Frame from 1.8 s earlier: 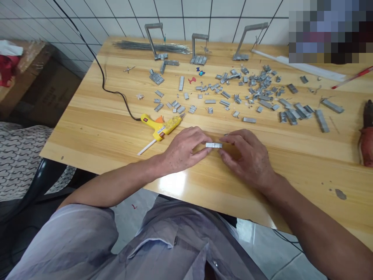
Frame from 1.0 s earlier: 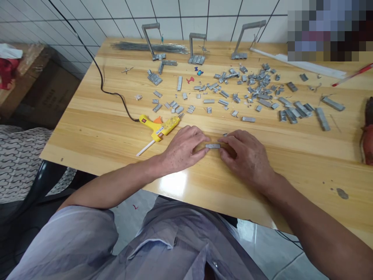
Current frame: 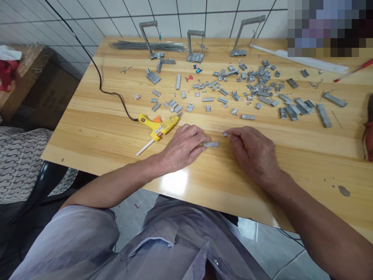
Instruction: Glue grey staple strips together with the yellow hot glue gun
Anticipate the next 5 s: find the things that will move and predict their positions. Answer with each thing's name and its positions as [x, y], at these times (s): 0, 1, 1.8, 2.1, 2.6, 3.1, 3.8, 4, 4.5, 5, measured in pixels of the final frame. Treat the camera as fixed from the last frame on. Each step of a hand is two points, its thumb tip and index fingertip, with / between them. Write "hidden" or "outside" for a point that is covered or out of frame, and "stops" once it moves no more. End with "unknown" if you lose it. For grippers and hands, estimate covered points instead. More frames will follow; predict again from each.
left hand: [203, 145]/[209, 141] [203, 150]/[198, 154] [200, 150]/[197, 152] [201, 143]/[198, 146] [132, 76]/[129, 77] [152, 106]/[153, 110] [208, 144]/[207, 143] [209, 149]/[208, 146] [204, 147]/[206, 142] [202, 143]/[205, 140]
right hand: [233, 137]/[224, 134] [228, 140]/[221, 137] [227, 140]/[222, 136] [228, 140]/[223, 136] [228, 138]/[224, 135] [236, 130]/[231, 126] [239, 134]/[234, 132] [237, 134]/[230, 129] [230, 134]/[225, 133] [232, 136]/[226, 137]

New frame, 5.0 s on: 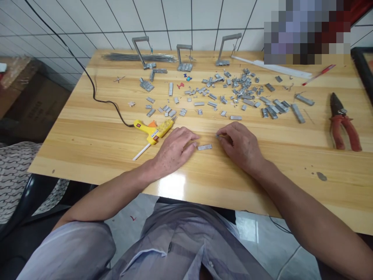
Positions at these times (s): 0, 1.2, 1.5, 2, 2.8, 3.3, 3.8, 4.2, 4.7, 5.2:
short grey staple piece: [218, 135] [209, 147] [206, 153] [193, 146] [196, 148] stops
left hand: [196, 143]/[199, 140] [208, 157]/[211, 147] [209, 156]/[210, 152] [193, 148]/[196, 147] [194, 149]/[194, 149] [195, 150]/[195, 147] [190, 143]/[192, 145] [192, 150]/[192, 149] [194, 153]/[195, 152] [191, 150]/[194, 152]
right hand: [223, 135]/[218, 137] [210, 146]/[211, 149] [206, 149]/[208, 149] [218, 147]/[216, 142] [207, 147]/[204, 146] [210, 148]/[206, 144] [211, 148]/[206, 144] [208, 147]/[205, 147] stops

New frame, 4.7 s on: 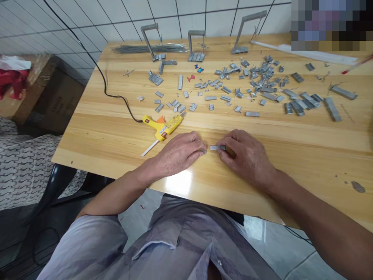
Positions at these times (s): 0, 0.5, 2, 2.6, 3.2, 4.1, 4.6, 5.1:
long grey staple strip: [217, 147] [217, 147] [216, 147] [219, 146] [219, 146] [216, 145] [221, 142] [221, 140]
left hand: [203, 151]/[205, 151] [200, 149]/[203, 150] [205, 149]/[207, 144] [207, 158]/[213, 148] [210, 156]/[214, 152] [190, 147]/[202, 144] [155, 128]/[168, 121] [158, 128]/[172, 120]
right hand: [221, 147]/[218, 146] [221, 148]/[218, 146] [220, 148]/[216, 147] [224, 146]/[220, 145] [223, 146]/[221, 147] [224, 145]/[221, 145] [227, 143]/[224, 137] [225, 141]/[223, 137]

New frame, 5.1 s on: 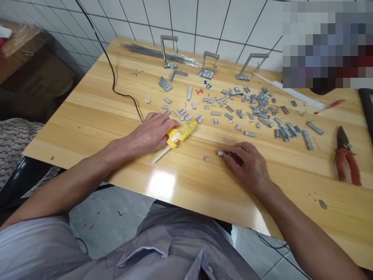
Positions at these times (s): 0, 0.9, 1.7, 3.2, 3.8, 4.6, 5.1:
yellow hot glue gun: [177, 135] [176, 135] [179, 151] [191, 156] [200, 151] stops
short grey staple piece: [207, 159] [206, 155] [208, 153] [212, 138] [227, 135] [222, 136] [223, 136]
left hand: [163, 133]/[178, 128] [169, 136]/[178, 130] [176, 152]/[179, 148] [182, 153]/[190, 147] [184, 148]/[198, 141] [182, 151]/[197, 145] [181, 150]/[198, 145]
right hand: [226, 155]/[225, 151] [211, 156]/[209, 155] [212, 154]/[212, 154] [221, 142]/[217, 140] [230, 137]/[228, 136] [226, 139]/[223, 138] [227, 139]/[225, 138]

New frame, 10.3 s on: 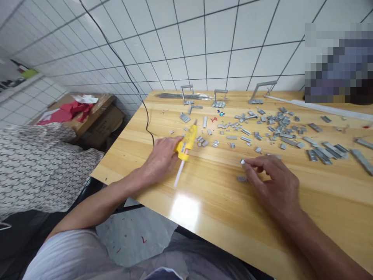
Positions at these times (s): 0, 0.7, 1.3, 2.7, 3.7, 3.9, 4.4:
yellow hot glue gun: [186, 142] [164, 142] [164, 144] [164, 143] [205, 165] [219, 175] [218, 179]
left hand: [176, 152]/[183, 139] [153, 147]/[160, 141] [152, 148]/[159, 143] [152, 147]/[158, 142] [193, 168]/[204, 158] [204, 176]/[218, 169] [204, 178]/[217, 172]
right hand: [247, 164]/[246, 164] [243, 167]/[242, 168] [241, 167]/[240, 168] [239, 168]/[239, 169] [247, 165]/[244, 166] [247, 163]/[244, 164] [243, 164]/[240, 163]

